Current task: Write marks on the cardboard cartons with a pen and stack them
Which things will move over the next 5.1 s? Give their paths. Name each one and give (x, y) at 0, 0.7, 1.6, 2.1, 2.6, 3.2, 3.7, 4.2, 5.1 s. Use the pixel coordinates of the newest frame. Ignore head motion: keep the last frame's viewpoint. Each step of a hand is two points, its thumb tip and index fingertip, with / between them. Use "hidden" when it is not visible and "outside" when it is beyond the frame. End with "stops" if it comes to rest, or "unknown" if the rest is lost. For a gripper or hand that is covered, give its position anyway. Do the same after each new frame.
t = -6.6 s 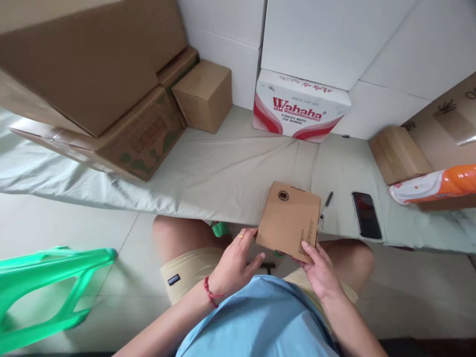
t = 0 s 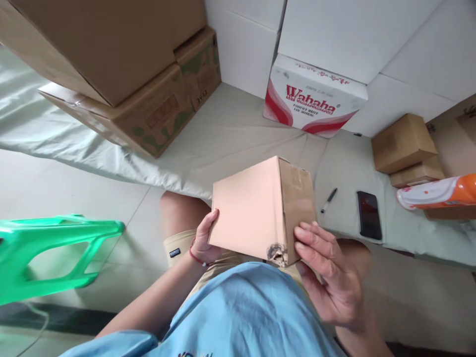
plain brown carton with a torn corner: (262, 210) (289, 200) (297, 203) (330, 239) (282, 189) (283, 188) (281, 189) (298, 204) (304, 207)
white pen with black tip: (329, 200) (329, 200) (329, 200) (329, 200) (329, 200) (331, 196) (381, 217) (355, 211) (329, 149)
right hand: (302, 270)/(298, 249) (341, 219)/(344, 182) (375, 222)/(349, 203) unknown

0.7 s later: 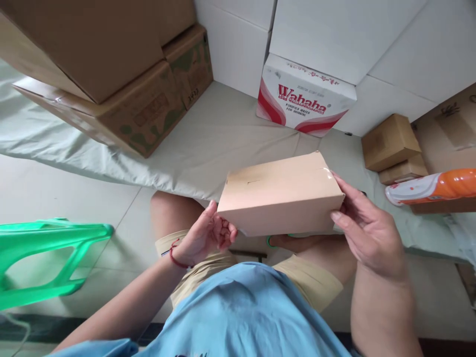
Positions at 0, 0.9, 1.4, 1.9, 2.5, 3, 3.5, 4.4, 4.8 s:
plain brown carton with a torn corner: (281, 195) (289, 199) (320, 232) (275, 186) (276, 185) (275, 186) (291, 201) (297, 203) (292, 205)
white pen with black tip: (323, 193) (323, 193) (323, 193) (323, 193) (325, 193) (371, 212) (346, 206) (320, 146) (316, 148)
left hand: (216, 201)/(233, 236) (244, 224)/(243, 197) (266, 282)/(279, 258) (240, 196)/(233, 192) (271, 219)/(277, 209) (248, 160)/(242, 158) (252, 208)/(247, 204) (289, 176)/(287, 182) (283, 175)/(287, 166)
right hand: (332, 213)/(335, 178) (365, 216)/(340, 198) unknown

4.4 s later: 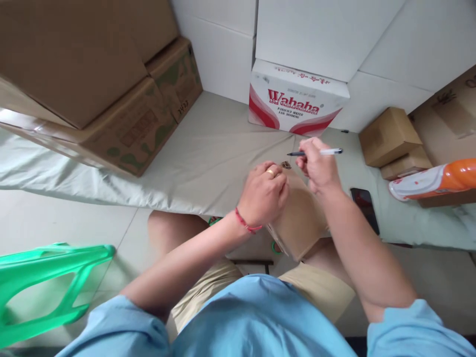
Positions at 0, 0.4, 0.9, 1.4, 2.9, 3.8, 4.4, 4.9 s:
white pen with black tip: (315, 153) (311, 152) (305, 152) (306, 152) (309, 149) (299, 148) (299, 147) (302, 145)
left hand: (286, 184)/(286, 190) (281, 182)/(284, 172) stops
right hand: (298, 134)/(302, 150) (296, 157)/(300, 161) (291, 158)/(290, 160) (293, 159)/(295, 164) (302, 156)/(301, 161) (293, 158)/(293, 162) (296, 158)/(296, 163) (302, 157)/(302, 162)

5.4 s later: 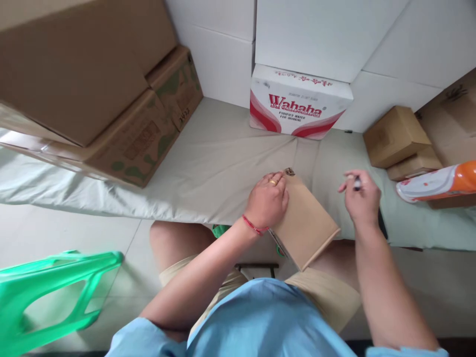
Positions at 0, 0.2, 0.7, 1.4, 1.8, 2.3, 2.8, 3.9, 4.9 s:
plain brown carton with a torn corner: (301, 220) (299, 218) (297, 218) (297, 217) (288, 220) (287, 221) (286, 221) (286, 221) (297, 215)
white pen with black tip: (356, 183) (343, 206) stops
black smartphone: (382, 224) (382, 224) (382, 214) (396, 233) hidden (342, 251) (335, 233) (330, 221) (389, 218)
left hand: (284, 188)/(287, 179) (284, 188)/(286, 178) (283, 188)/(287, 178) (283, 188)/(286, 179) (270, 189)/(280, 180) (271, 187)/(281, 179) (271, 186)/(280, 179) (273, 186)/(281, 176) (274, 182)/(279, 173)
right hand: (344, 177)/(339, 173) (344, 207)/(340, 202) (359, 217)/(383, 215) (354, 212)/(369, 203) (292, 204)/(317, 191) (291, 206)/(316, 193) (291, 206)/(316, 192) (292, 207)/(320, 195) (367, 215)/(396, 208)

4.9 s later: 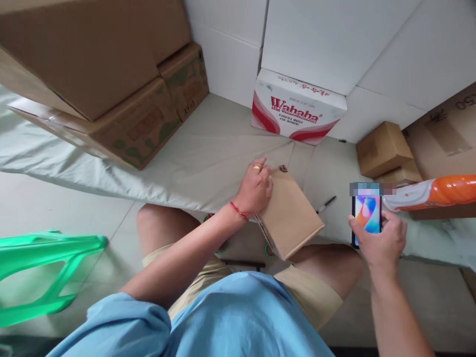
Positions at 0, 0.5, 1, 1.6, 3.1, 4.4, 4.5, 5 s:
plain brown carton with a torn corner: (286, 212) (284, 211) (284, 213) (302, 202) (369, 155) stops
plain brown taped carton: (78, 54) (78, 54) (78, 54) (78, 54) (78, 54) (235, 209) (241, 215) (277, 223)
left hand: (268, 178)/(274, 170) (227, 231)/(223, 236) (261, 247)/(269, 234) (270, 242)/(292, 223) (113, 164)/(48, 149) unknown
right hand: (351, 216)/(378, 213) (348, 215)/(366, 217) unknown

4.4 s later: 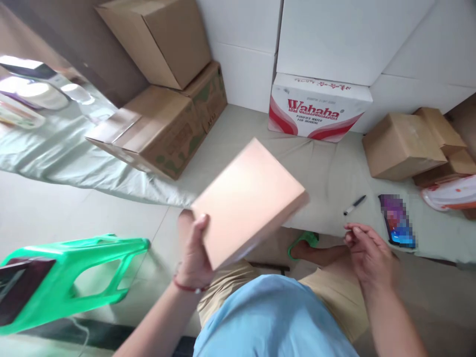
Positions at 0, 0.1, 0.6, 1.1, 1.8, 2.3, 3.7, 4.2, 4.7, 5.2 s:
plain brown taped carton: (262, 208) (271, 217) (306, 225) (314, 235) (322, 245) (319, 217) (296, 211) (305, 208) (307, 223) (303, 194)
right hand: (355, 227)/(351, 225) (356, 222)/(349, 214) (377, 238)/(348, 220) (380, 233)/(344, 230) (372, 239)/(361, 232) (353, 243)/(354, 220) (335, 259)/(344, 229) (345, 254)/(352, 218) (312, 280)/(314, 242) (346, 235)/(353, 200)

